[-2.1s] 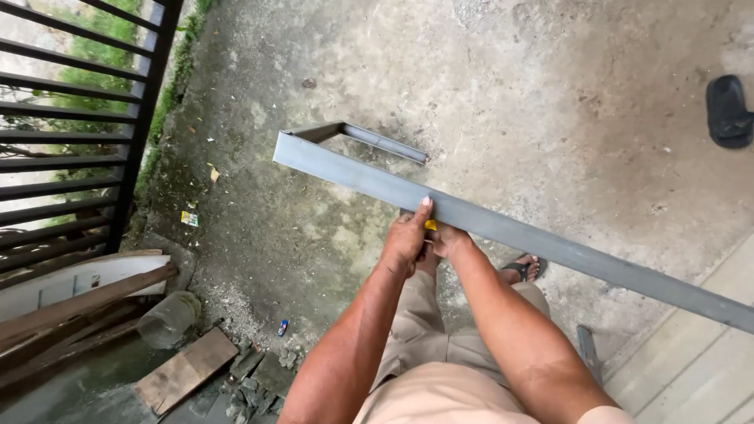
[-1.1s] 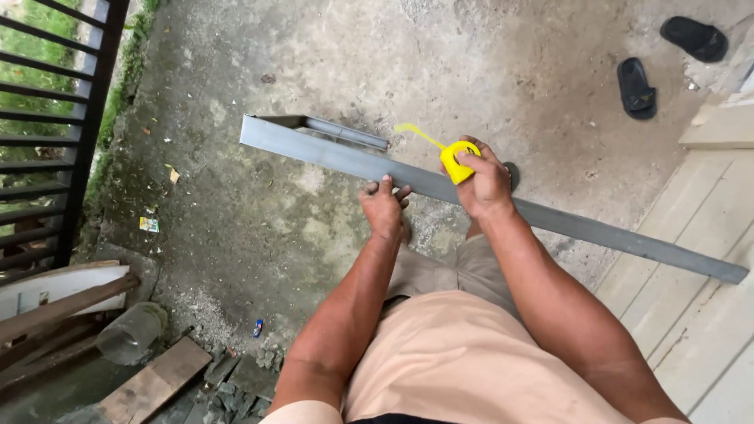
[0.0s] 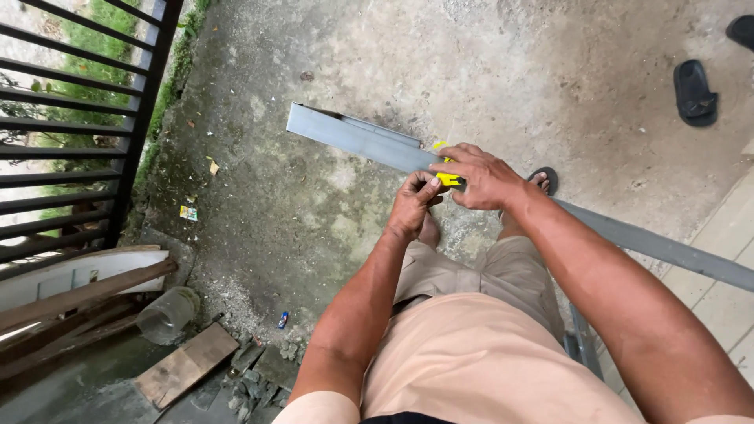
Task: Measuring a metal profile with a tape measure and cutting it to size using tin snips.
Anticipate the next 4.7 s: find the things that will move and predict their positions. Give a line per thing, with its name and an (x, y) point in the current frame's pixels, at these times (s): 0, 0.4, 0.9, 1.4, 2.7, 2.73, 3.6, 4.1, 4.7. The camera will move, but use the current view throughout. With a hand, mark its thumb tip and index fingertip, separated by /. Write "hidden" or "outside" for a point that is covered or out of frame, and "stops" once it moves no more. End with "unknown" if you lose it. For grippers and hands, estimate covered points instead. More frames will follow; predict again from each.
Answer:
long bent gray metal profile: (412, 158) (427, 157) (458, 164) (441, 165) (487, 175) (488, 177) (511, 185) (496, 193) (480, 188)
yellow tape measure: (449, 177) (454, 179) (567, 201) (473, 167) (410, 152) (414, 155) (569, 200) (558, 215) (560, 212)
left hand: (439, 179)/(434, 182) (439, 173)/(436, 177) (444, 177)/(438, 182) (437, 173)/(431, 154) (293, 98)/(287, 91) (293, 97)/(288, 90) (288, 81)/(285, 74) (421, 150)/(417, 125) (437, 158)/(411, 146)
right hand: (455, 194)/(430, 168) (460, 192)/(451, 172) (563, 212)/(547, 181) (459, 179)/(457, 150) (410, 159)/(395, 132) (415, 162)/(400, 134) (556, 216)/(548, 193) (550, 227)/(543, 200) (553, 224)/(546, 199)

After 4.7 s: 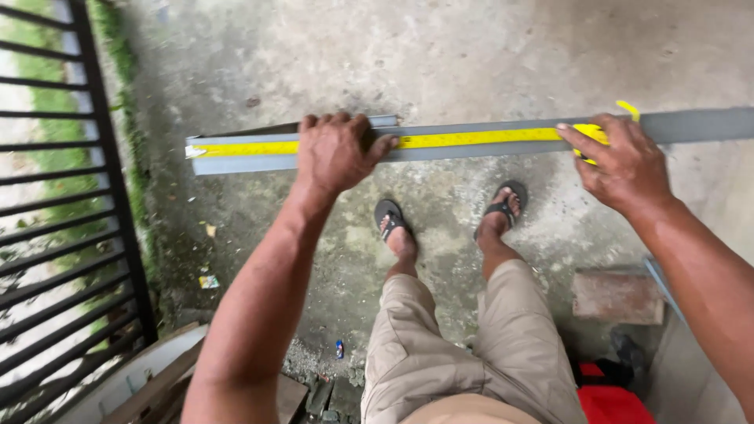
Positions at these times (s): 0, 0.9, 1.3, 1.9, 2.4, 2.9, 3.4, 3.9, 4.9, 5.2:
long bent gray metal profile: (471, 150) (457, 154) (474, 150) (478, 148) (466, 144) (463, 160) (439, 157) (440, 157) (444, 175) (409, 206)
yellow tape measure: (589, 139) (588, 143) (591, 141) (592, 138) (559, 128) (596, 140) (515, 143) (517, 137) (505, 155) (466, 186)
left hand: (398, 139)/(365, 137) (394, 156)/(384, 119) (424, 138)/(390, 147) (420, 137)/(387, 144) (367, 149)/(350, 144) (345, 165)/(331, 157) (347, 158)/(335, 153) (353, 156)/(325, 161) (328, 181)/(310, 183) (270, 217)/(261, 215)
right hand: (584, 154)/(564, 128) (584, 154)/(568, 128) (585, 155)/(565, 129) (583, 152)/(565, 126) (549, 147)/(531, 130) (590, 157)/(572, 130) (513, 164)/(498, 130) (513, 159)/(516, 108) (507, 177)/(515, 128) (477, 223)/(475, 175)

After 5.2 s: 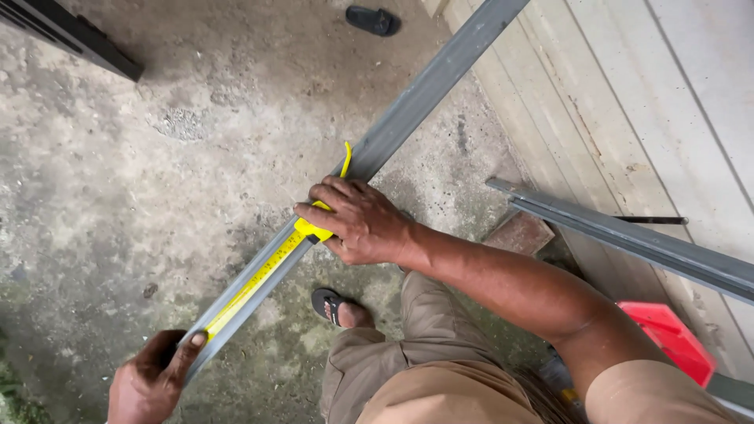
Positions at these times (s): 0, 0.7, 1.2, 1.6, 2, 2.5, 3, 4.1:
long bent gray metal profile: (289, 257) (331, 216) (459, 78) (423, 157) (437, 127) (445, 83) (398, 149) (399, 168)
yellow tape measure: (315, 223) (356, 176) (400, 151) (449, 111) (387, 171) (378, 161) (438, 91) (419, 123)
left hand: (197, 335)/(192, 345) (215, 308)/(212, 319) (258, 285)/(256, 299) (311, 255)/(302, 279) (338, 217)/(321, 251) (325, 201)/(299, 235) (323, 192)/(301, 222) (329, 204)/(314, 225)
right hand: (327, 235)/(299, 209) (380, 193)/(347, 153) (441, 149)/(421, 108) (467, 125)/(445, 67) (491, 102)/(460, 47) (382, 190)/(343, 163) (457, 100)/(427, 79) (441, 122)/(405, 99)

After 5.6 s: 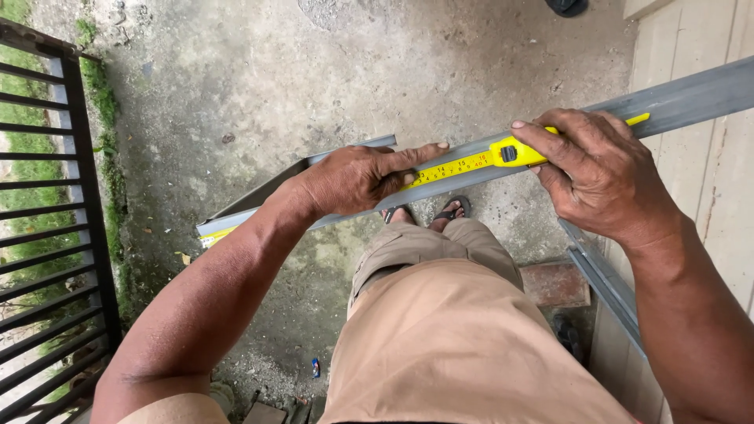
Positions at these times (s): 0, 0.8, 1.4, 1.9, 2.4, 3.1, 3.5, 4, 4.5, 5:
long bent gray metal profile: (477, 174) (450, 179) (471, 158) (463, 141) (459, 143) (470, 123) (470, 117) (512, 75) (495, 78) (553, 55)
yellow tape measure: (520, 151) (502, 157) (518, 131) (515, 141) (502, 145) (528, 128) (540, 116) (437, 99) (380, 126) (481, 83)
left hand: (412, 177)/(443, 147) (424, 170)/(453, 140) (436, 147)/(459, 124) (430, 157)/(452, 125) (431, 162)/(430, 147) (437, 142)/(426, 137) (437, 138)/(425, 129) (367, 127)/(349, 98) (324, 133)/(326, 132) (398, 101)/(388, 99)
right hand: (552, 153)/(517, 128) (518, 168)/(494, 134) (504, 141)/(489, 134) (503, 150)/(488, 145) (498, 161)/(484, 153) (512, 146)/(503, 98) (544, 159)/(580, 70) outside outside outside

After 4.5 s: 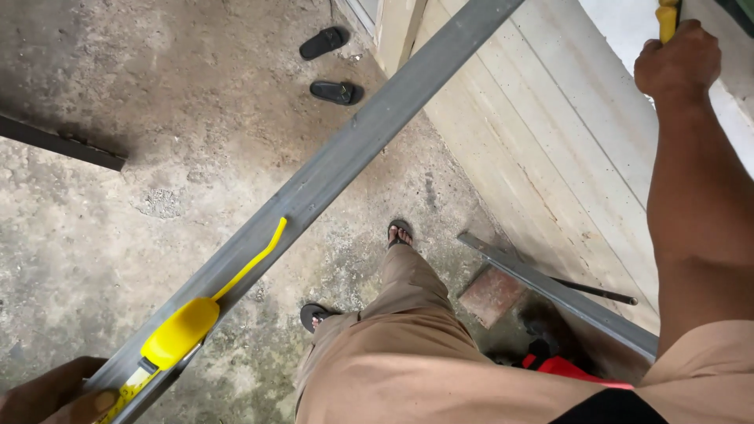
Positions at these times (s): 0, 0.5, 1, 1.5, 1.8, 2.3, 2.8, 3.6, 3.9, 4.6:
long bent gray metal profile: (265, 230) (247, 229) (167, 301) (150, 314) (153, 312) (146, 313) (131, 306) (120, 311) (140, 284) (150, 276)
yellow tape measure: (180, 333) (207, 279) (210, 275) (201, 280) (205, 280) (202, 272) (189, 265) (182, 268) (201, 241) (214, 230)
yellow and black tin snips: (668, 20) (584, 130) (463, 308) (423, 308) (358, 328) (270, 330) (274, 330) (308, 306) (259, 323) (233, 332)
left hand: (112, 388)/(126, 377) (122, 355)/(136, 340) (124, 353)/(143, 338) (117, 360)/(133, 355) (121, 361)/(139, 351) (115, 360)/(133, 346) (95, 357)/(118, 344) (87, 361)/(109, 354) (103, 336)/(118, 331) (84, 348)/(135, 319)
right hand: (653, 43)/(680, 41) (595, 204)/(586, 194) (475, 370)/(473, 351) (463, 360)/(467, 362) (364, 364)/(349, 357) (291, 374)/(267, 357) (298, 385)/(263, 365) (307, 362)/(308, 287) (265, 351)/(242, 302) (235, 362)/(213, 316)

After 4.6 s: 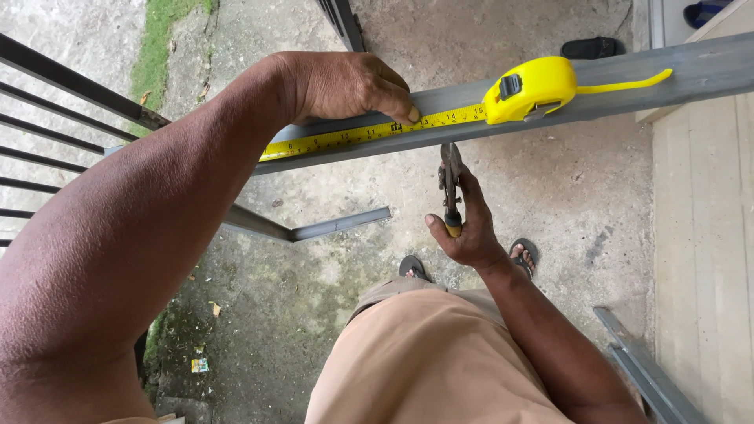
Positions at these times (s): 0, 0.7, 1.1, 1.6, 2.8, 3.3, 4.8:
left hand: (376, 123)/(421, 124) (379, 124)/(421, 126) (378, 124)/(422, 128) (388, 126)/(421, 130) (384, 125)/(422, 129) (393, 123)/(419, 130) (421, 127)/(403, 139)

